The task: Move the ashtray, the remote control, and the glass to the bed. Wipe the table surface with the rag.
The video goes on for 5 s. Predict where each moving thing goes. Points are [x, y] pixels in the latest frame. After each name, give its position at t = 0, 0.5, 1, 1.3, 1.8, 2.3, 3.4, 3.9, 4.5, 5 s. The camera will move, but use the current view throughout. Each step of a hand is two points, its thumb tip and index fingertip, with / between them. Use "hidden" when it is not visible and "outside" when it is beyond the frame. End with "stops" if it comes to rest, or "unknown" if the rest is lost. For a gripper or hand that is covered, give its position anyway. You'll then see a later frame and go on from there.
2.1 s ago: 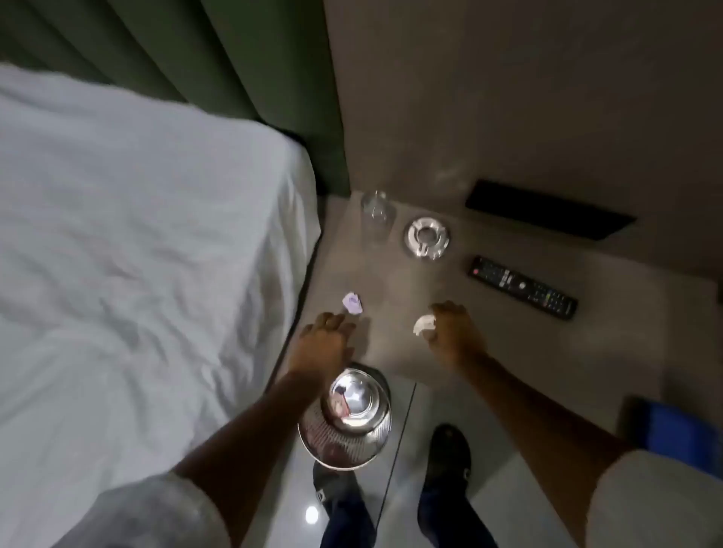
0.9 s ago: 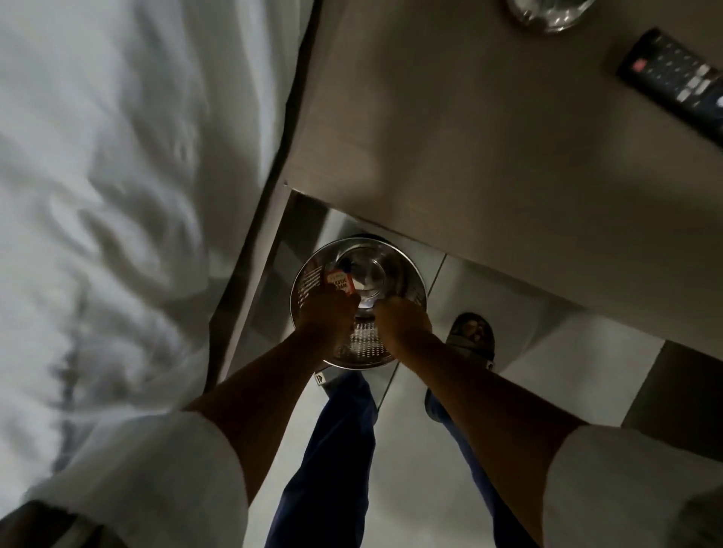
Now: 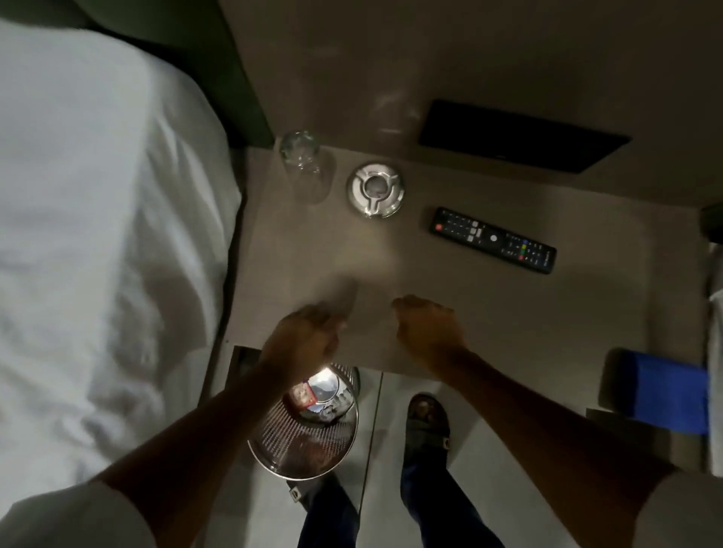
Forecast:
round metal ashtray: [375, 190] [380, 191] [340, 283] [116, 337] outside outside outside outside outside hidden
black remote control: [494, 240] [484, 239] [425, 273] [203, 270] outside outside stops
clear drinking glass: [304, 165] [304, 165] [304, 165] [304, 165] [304, 165] [304, 165] [195, 163] [23, 232] [4, 216] [4, 216]
blue rag: [663, 392] [663, 392] [663, 392] [663, 392] [663, 392] [663, 392] [663, 392] [663, 392] [663, 392] [683, 403]
left hand: [326, 340]/[334, 328] [400, 225]/[384, 166] [369, 316]/[341, 261] [164, 367]/[94, 309] outside outside [82, 180]/[55, 113] outside [282, 328]/[281, 270] [496, 348]/[489, 310]
right hand: [410, 323]/[400, 314] [511, 279]/[514, 236] [448, 315]/[462, 279] [246, 323]/[269, 270] outside [153, 262]/[158, 237] [173, 130]/[187, 126] outside [367, 307]/[382, 283] [625, 379]/[649, 359]

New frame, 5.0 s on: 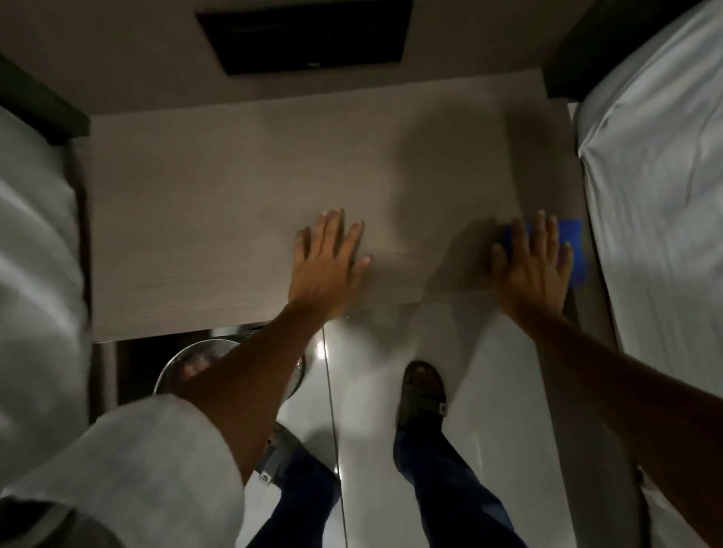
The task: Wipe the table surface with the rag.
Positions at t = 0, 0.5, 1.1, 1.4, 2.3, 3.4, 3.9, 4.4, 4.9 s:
blue rag: [544, 251] [478, 241] [498, 190] [438, 179] [493, 105] [266, 141] [217, 157] [262, 201] [162, 242]
left hand: [366, 259]/[355, 225] [365, 259]/[346, 222] [362, 258]/[347, 223] [362, 260]/[346, 225] [362, 262]/[347, 224] [182, 282]/[158, 254] [181, 285]/[157, 257] [153, 348]/[128, 324] [136, 361]/[107, 335]
right hand: [499, 249]/[519, 224] [449, 252]/[465, 218] [474, 196]/[502, 171] [428, 193]/[437, 162] [474, 117]/[486, 95] [260, 164]/[268, 136] [206, 179]/[217, 150] [259, 223]/[265, 194] [157, 270]/[158, 239]

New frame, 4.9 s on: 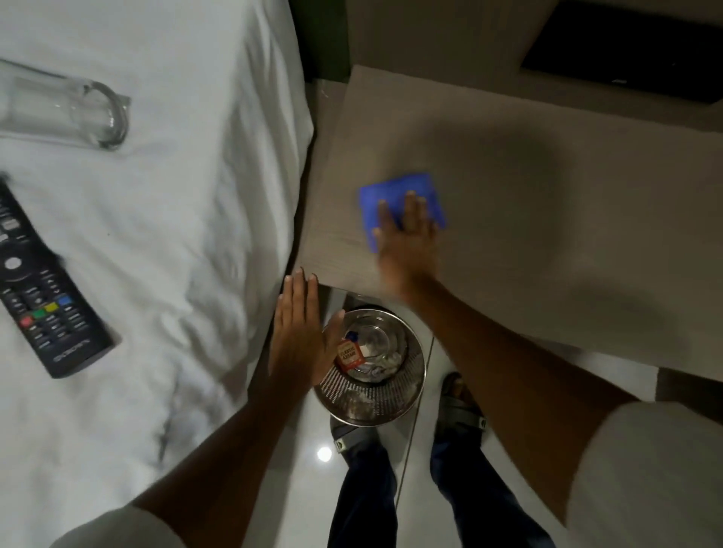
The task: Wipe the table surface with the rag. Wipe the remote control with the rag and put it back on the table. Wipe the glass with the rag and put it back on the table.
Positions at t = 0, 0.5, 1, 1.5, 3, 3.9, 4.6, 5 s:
black remote control: [32, 285] [32, 285] [32, 285] outside [471, 232] [513, 213] stops
clear drinking glass: [59, 108] [59, 108] [59, 108] [59, 108] [59, 108] [59, 108] [75, 133] [168, 210]
blue rag: [402, 209] [557, 285] [472, 308] [426, 309] [577, 269] [552, 253] [334, 182] [185, 168]
left hand: [343, 312]/[312, 276] [382, 327]/[368, 289] [350, 337]/[353, 299] [59, 293]/outside [474, 230]/[481, 241] [405, 207]/[413, 193] [44, 173]/[16, 85] [189, 250]/[185, 177]
right hand: [377, 233]/[385, 203] [529, 300]/[552, 274] [466, 354]/[466, 298] [439, 341]/[443, 298] [587, 272]/[581, 261] [555, 247]/[569, 216] [340, 202]/[337, 176] [243, 209]/[191, 162]

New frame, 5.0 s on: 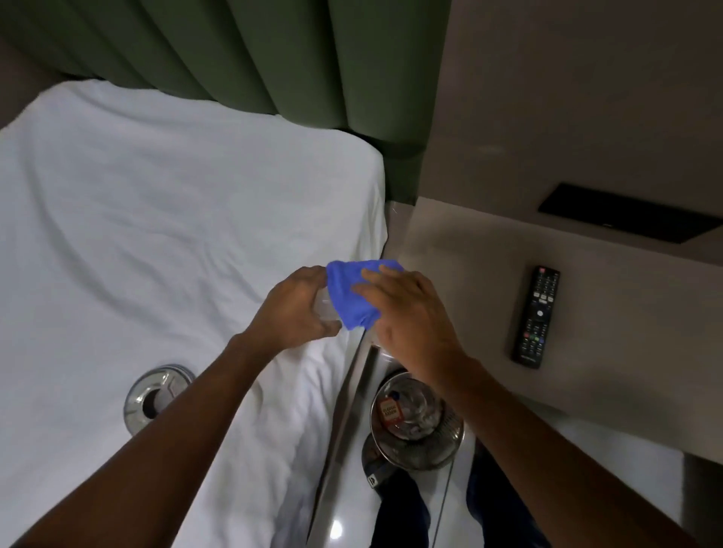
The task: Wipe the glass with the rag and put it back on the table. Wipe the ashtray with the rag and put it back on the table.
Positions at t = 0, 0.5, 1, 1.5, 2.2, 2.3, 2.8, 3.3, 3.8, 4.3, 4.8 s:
round metal ashtray: [156, 399] [156, 399] [156, 399] [156, 399] [156, 399] [156, 399] [156, 399] [180, 395] [234, 334] [400, 337] [487, 251]
clear drinking glass: [327, 303] [413, 305] [474, 332] [454, 269] [430, 215] [432, 219] [439, 212] stops
blue rag: [359, 290] [443, 329] [523, 301] [575, 306] [565, 328] [563, 319] [435, 314] [247, 353] [242, 374] [412, 307] [507, 345]
left hand: [339, 328]/[338, 285] [406, 332]/[395, 282] [467, 356]/[458, 303] [471, 296]/[448, 272] [454, 242]/[416, 213] [441, 250]/[420, 221] [289, 323]/[280, 297] [206, 426]/[123, 391] [264, 375]/[201, 335] [428, 330]/[409, 295] [502, 274]/[472, 235]
right hand: [385, 313]/[362, 287] [457, 326]/[449, 323] [532, 312]/[529, 299] [580, 304]/[580, 295] [579, 330]/[576, 325] [586, 312]/[574, 301] [440, 317]/[434, 292] [265, 366]/[246, 338] [273, 401]/[234, 382] [423, 335]/[411, 304] [512, 342]/[514, 340]

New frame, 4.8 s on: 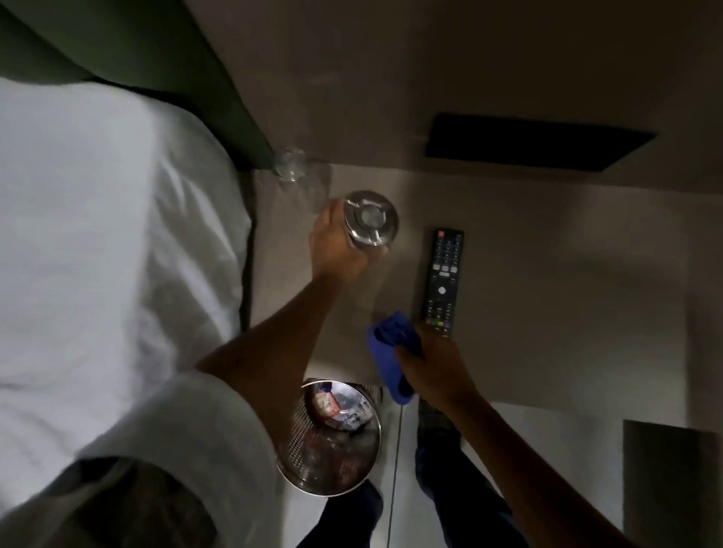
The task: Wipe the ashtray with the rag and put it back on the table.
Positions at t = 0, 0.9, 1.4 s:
round metal ashtray: [371, 219] [367, 202] [367, 202]
blue rag: [394, 351] [588, 372] [699, 393]
left hand: [389, 250]/[347, 202] [568, 363]/[537, 335] [665, 440]/[676, 393]
right hand: [402, 344]/[402, 343] [594, 376]/[616, 350] [711, 406]/outside

